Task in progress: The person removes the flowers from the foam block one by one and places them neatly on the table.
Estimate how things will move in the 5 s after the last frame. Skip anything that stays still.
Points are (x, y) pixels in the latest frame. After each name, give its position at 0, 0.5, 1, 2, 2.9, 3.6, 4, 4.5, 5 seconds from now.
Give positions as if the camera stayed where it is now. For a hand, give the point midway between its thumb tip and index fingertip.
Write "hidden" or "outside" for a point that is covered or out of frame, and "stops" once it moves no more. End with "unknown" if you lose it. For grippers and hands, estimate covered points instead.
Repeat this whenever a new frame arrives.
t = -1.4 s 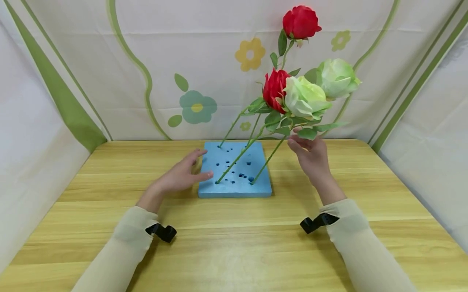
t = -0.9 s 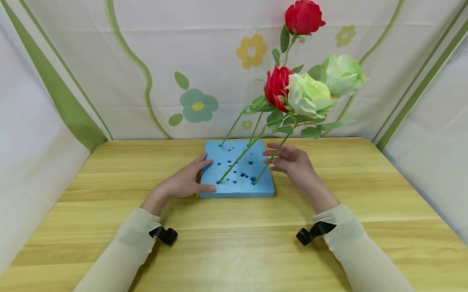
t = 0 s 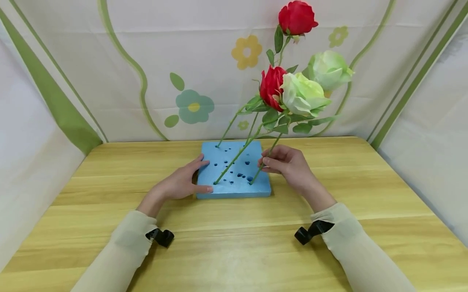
pale green rose: (281, 135) (281, 135) (280, 134) (285, 134) (285, 134) (285, 134) (286, 133) (296, 133) (294, 134)
right hand: (265, 161) (267, 156) (266, 154) (268, 154) (269, 154) (270, 154) (272, 151) (286, 141) (286, 141)

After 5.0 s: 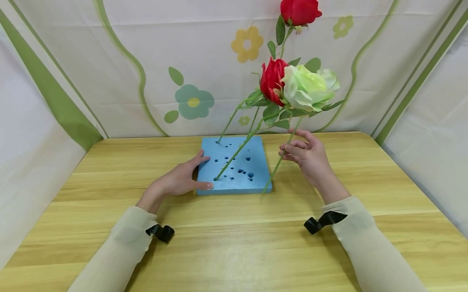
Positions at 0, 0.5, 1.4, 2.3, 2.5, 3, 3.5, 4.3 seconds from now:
pale green rose: (295, 130) (292, 132) (290, 142) (288, 146) (287, 153) (276, 156) (276, 156) (289, 169)
right hand: (287, 137) (286, 143) (287, 155) (286, 160) (285, 159) (284, 158) (280, 153) (287, 157)

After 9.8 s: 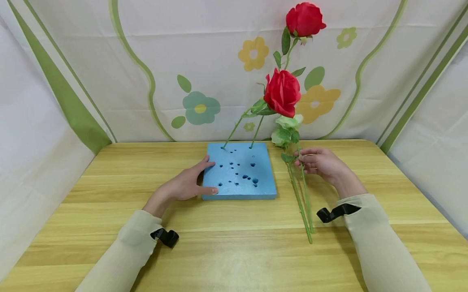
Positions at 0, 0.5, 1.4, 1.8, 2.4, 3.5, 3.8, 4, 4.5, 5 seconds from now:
pale green rose: (301, 165) (302, 169) (301, 171) (301, 171) (301, 171) (301, 173) stops
right hand: (298, 156) (300, 163) (299, 166) (299, 165) (300, 164) (302, 163) (299, 160) (298, 158) (297, 153) (294, 146)

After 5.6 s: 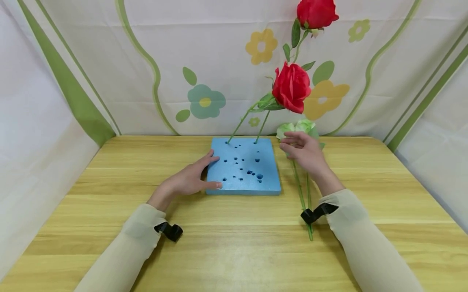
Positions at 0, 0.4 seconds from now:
right hand: (282, 138) (271, 119)

